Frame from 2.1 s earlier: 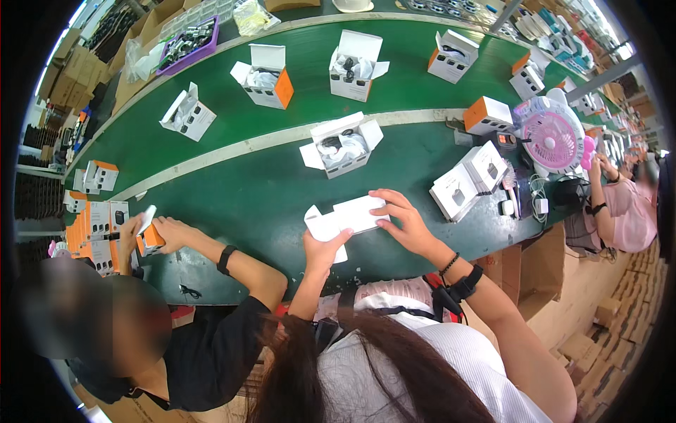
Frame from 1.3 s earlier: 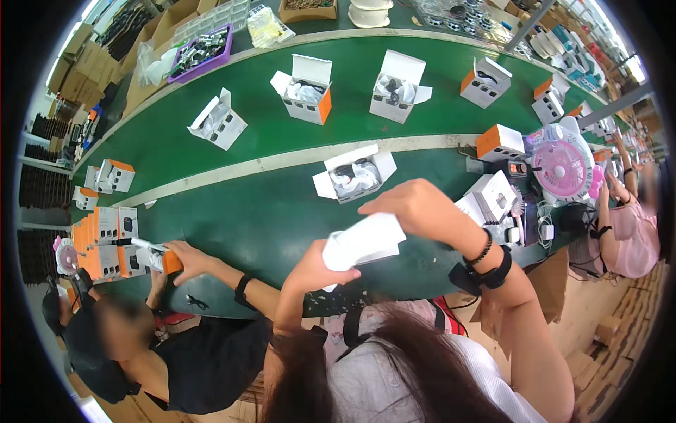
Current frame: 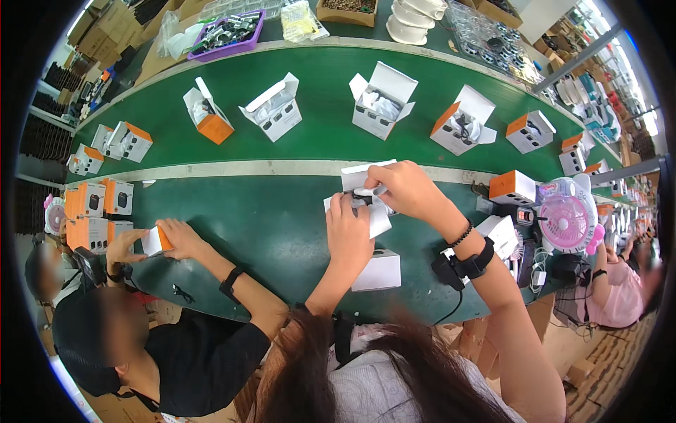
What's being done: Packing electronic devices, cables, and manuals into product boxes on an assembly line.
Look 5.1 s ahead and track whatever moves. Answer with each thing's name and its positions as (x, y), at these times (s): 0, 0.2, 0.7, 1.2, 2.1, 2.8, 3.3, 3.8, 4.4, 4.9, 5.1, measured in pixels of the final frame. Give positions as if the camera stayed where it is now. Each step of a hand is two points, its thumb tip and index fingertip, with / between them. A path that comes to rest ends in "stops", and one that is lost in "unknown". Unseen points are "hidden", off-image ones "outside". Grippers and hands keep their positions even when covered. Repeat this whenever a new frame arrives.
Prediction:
white and orange product box: (361, 199) (361, 199) (361, 199) (361, 199) (361, 199) (361, 199) (361, 199) (361, 199) (361, 199) (344, 197) (341, 196)
bunch of curled white manuals: (377, 220) (375, 222) (376, 208) (360, 204) (369, 218) (369, 227) (369, 233) (370, 232) (283, 223) (312, 210) (310, 209)
white paper manual: (370, 190) (364, 183) (378, 166) (362, 178) (358, 184) (344, 199) hidden hidden hidden hidden hidden
left hand: (368, 231)/(364, 210) (375, 229)/(366, 209) (376, 221)/(362, 199) (361, 211)/(350, 203) (360, 231)/(350, 214) (355, 235)/(352, 223) (352, 240)/(353, 218) (353, 240)/(354, 217) (307, 218)/(299, 210) (337, 211)/(328, 198) (332, 210)/(323, 197)
right hand: (378, 189)/(375, 181) (375, 184)/(372, 172) (382, 172)/(388, 159) (370, 181)/(373, 169) (369, 186)/(364, 176) (356, 198)/(352, 189) (346, 194)/(346, 186) (347, 195)/(346, 193) (409, 185)/(411, 177) (355, 208)/(370, 188) (357, 203)/(359, 184)

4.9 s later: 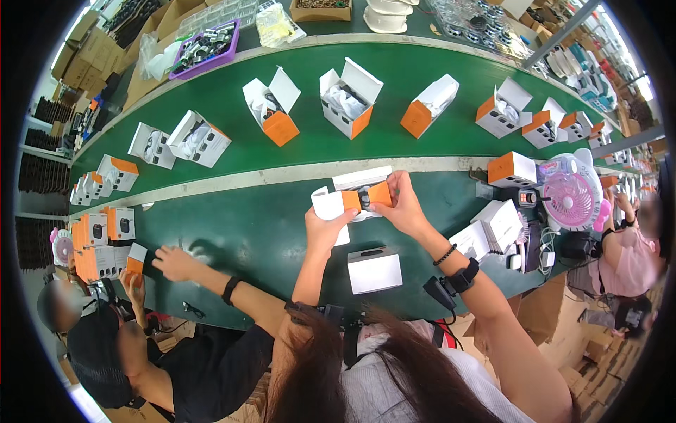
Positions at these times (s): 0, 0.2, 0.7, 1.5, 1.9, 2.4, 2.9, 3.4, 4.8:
white and orange product box: (364, 198) (362, 198) (354, 198) (347, 198) (347, 199) (341, 199) (338, 198) (336, 192) (347, 196)
bunch of curled white manuals: (330, 213) (328, 212) (319, 211) (312, 223) (314, 224) (312, 229) (317, 230) (310, 224) (322, 214)
left hand: (355, 211)/(344, 199) (350, 210)/(339, 198) (345, 211)/(334, 199) (338, 221)/(328, 209) (331, 214)/(325, 212) (331, 219)/(320, 212) (331, 218)/(320, 212) (321, 210)/(315, 208) (343, 209)/(335, 200)
right hand: (372, 205)/(385, 184) (374, 201)/(374, 181) (374, 211)/(371, 195) (370, 212)/(368, 198) (368, 212)/(365, 199) (367, 214)/(359, 198) (362, 212)/(356, 198) (357, 204)/(357, 193) (352, 213)/(360, 194)

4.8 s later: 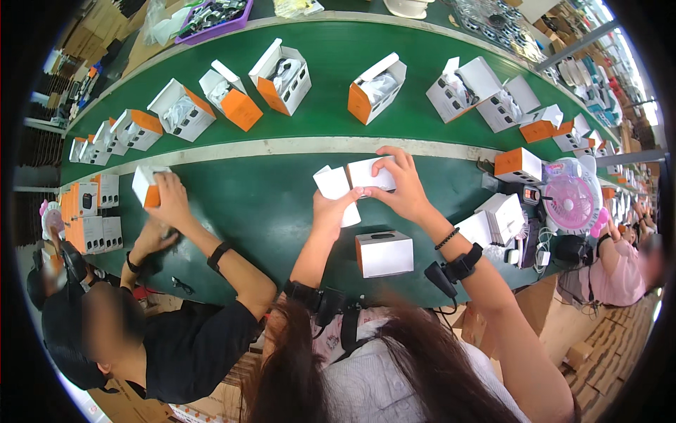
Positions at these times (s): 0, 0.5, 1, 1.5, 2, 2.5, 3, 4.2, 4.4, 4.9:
white and orange product box: (383, 254) (383, 254) (348, 222) (350, 0) (341, 16) (502, 87) stops
white and orange product box: (372, 176) (362, 212) (349, 188) outside (353, 1) outside outside (420, 11) (416, 14) (432, 15)
bunch of curled white manuals: (336, 192) (312, 228) (304, 236) (279, 203) (267, 186) (241, 197) (220, 198) (305, 123) (305, 117) (324, 102)
left hand: (359, 189)/(350, 180) (333, 230)/(327, 218) (321, 232)/(316, 223) (294, 200)/(291, 199) (287, 192)/(284, 193) (254, 194)/(252, 195) (233, 194)/(233, 196) (329, 128)/(324, 130) (332, 123)/(327, 125) (351, 106)/(346, 107)
right hand: (369, 194)/(380, 176) (372, 243)/(368, 205) (362, 235)/(343, 189) (361, 14)/outside (350, 38)/(348, 4) (302, 35)/(286, 36) outside (415, 4)/(419, 3) (414, 8)/(418, 4) (433, 16)/(429, 7)

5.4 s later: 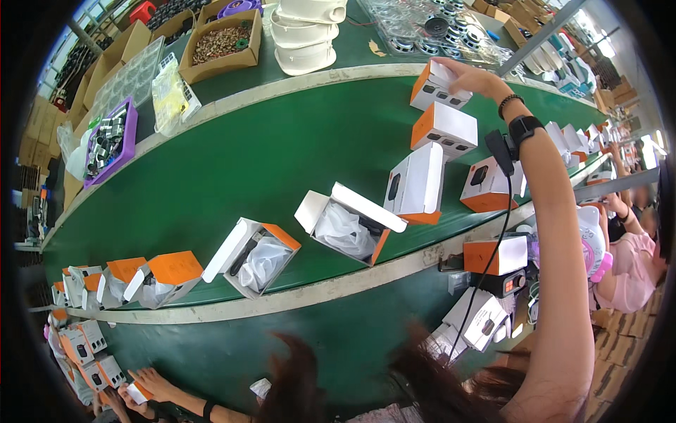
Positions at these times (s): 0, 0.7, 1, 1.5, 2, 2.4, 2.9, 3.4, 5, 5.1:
white and orange product box: (440, 86) hidden hidden hidden hidden (351, 113) hidden (541, 136) stops
bunch of curled white manuals: (261, 389) hidden hidden hidden outside outside outside hidden hidden hidden
white and orange box with bagged device: (254, 257) (254, 257) (254, 257) (254, 257) (254, 257) (254, 257) (254, 257) outside outside outside

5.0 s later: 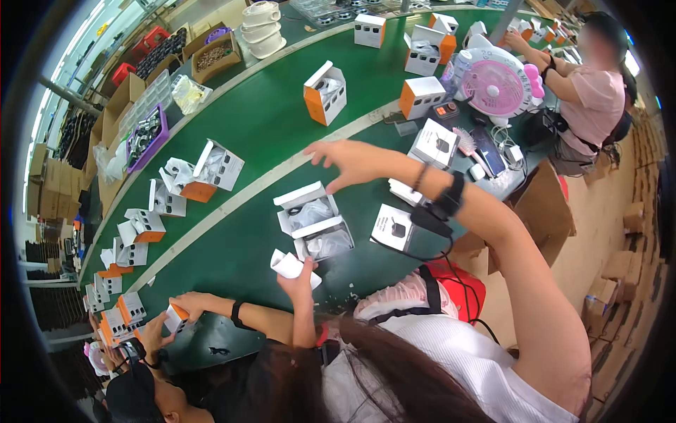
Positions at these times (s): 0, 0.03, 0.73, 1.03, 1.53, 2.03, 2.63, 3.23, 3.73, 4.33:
bunch of curled white manuals: (293, 268) (292, 268) (378, 272) (438, 250) (441, 236) (409, 251) (441, 253) (432, 251) hidden hidden
white manual with printed cover: (393, 227) (393, 227) (395, 233) (402, 235) (426, 225) (424, 173) (416, 181) stops
left hand: (306, 258)/(297, 257) (307, 259)/(297, 258) (398, 272)/(384, 258) (449, 255)/(442, 238) (453, 249)/(447, 230) (426, 261)/(416, 247) (454, 268)/(446, 251) (443, 265)/(438, 259) (487, 232)/(482, 231) (465, 243)/(458, 240)
right hand: (328, 186)/(313, 160) (338, 187)/(321, 155) (441, 259)/(437, 234) (468, 260)/(469, 241) (513, 226)/(514, 218) (480, 199)/(477, 185) (478, 333)/(479, 328) (501, 292)/(502, 292) (541, 245)/(541, 247) (493, 232)/(494, 229)

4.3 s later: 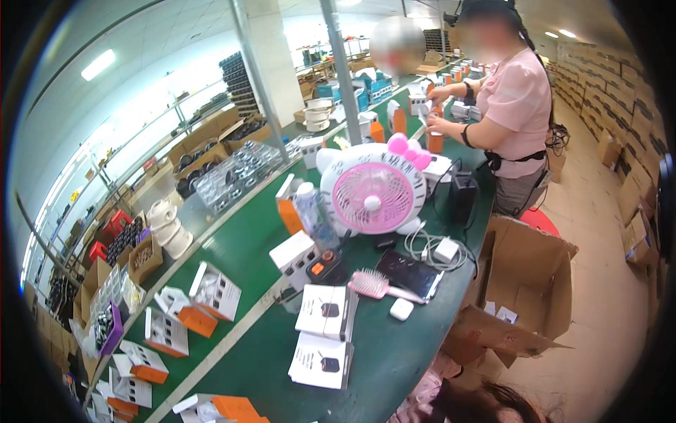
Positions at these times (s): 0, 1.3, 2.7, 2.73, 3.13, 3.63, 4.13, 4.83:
white manual with printed cover: (320, 361) (320, 361) outside outside outside (332, 405) (268, 369) (275, 397)
right hand: (457, 361)/(461, 354) outside outside outside outside outside outside outside

